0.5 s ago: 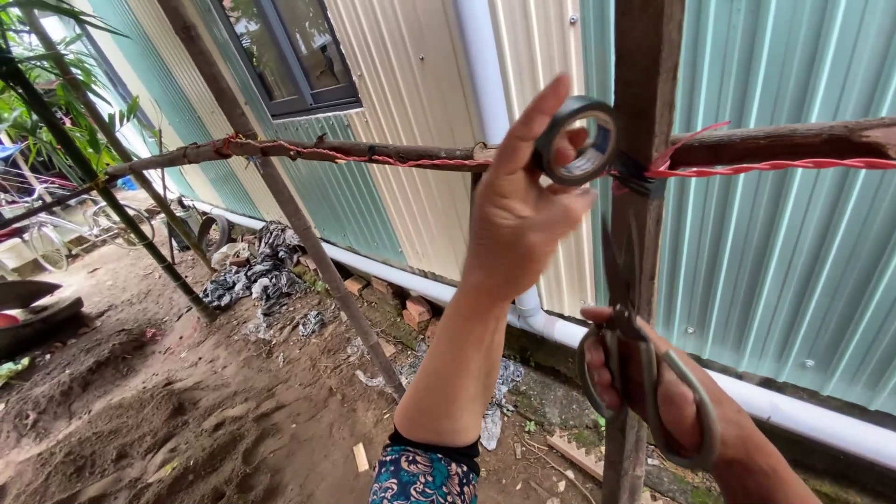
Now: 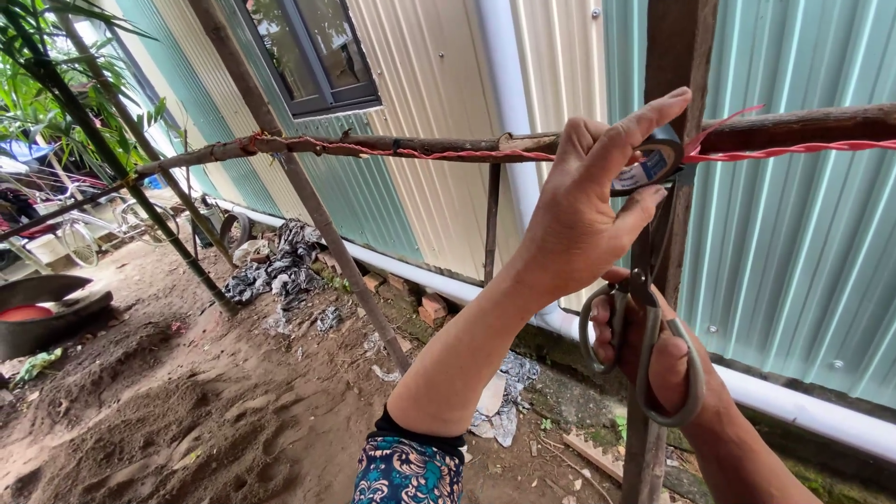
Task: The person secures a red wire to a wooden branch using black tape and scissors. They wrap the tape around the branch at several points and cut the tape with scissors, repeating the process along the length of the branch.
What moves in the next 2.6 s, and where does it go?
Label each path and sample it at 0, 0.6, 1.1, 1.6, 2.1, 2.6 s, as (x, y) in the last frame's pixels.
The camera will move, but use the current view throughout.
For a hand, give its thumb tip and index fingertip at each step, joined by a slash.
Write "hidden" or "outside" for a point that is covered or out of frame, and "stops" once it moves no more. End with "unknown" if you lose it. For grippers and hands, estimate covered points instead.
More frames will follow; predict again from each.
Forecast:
black tape roll: (645, 161) (599, 148) (461, 183) (430, 270) (439, 275) (433, 285)
large metal scissors: (640, 290) (631, 267) (671, 309) (649, 104) (645, 141) (639, 89)
left hand: (658, 193)/(668, 104) (619, 167)/(601, 97) (485, 193)/(446, 139) (448, 282)/(426, 243) (453, 287)/(435, 252) (451, 298)/(428, 263)
right hand: (682, 344)/(601, 276) (646, 297)/(598, 257) (617, 340)/(635, 289) (634, 164)/(665, 102) (613, 209)/(667, 134) (621, 127)/(653, 87)

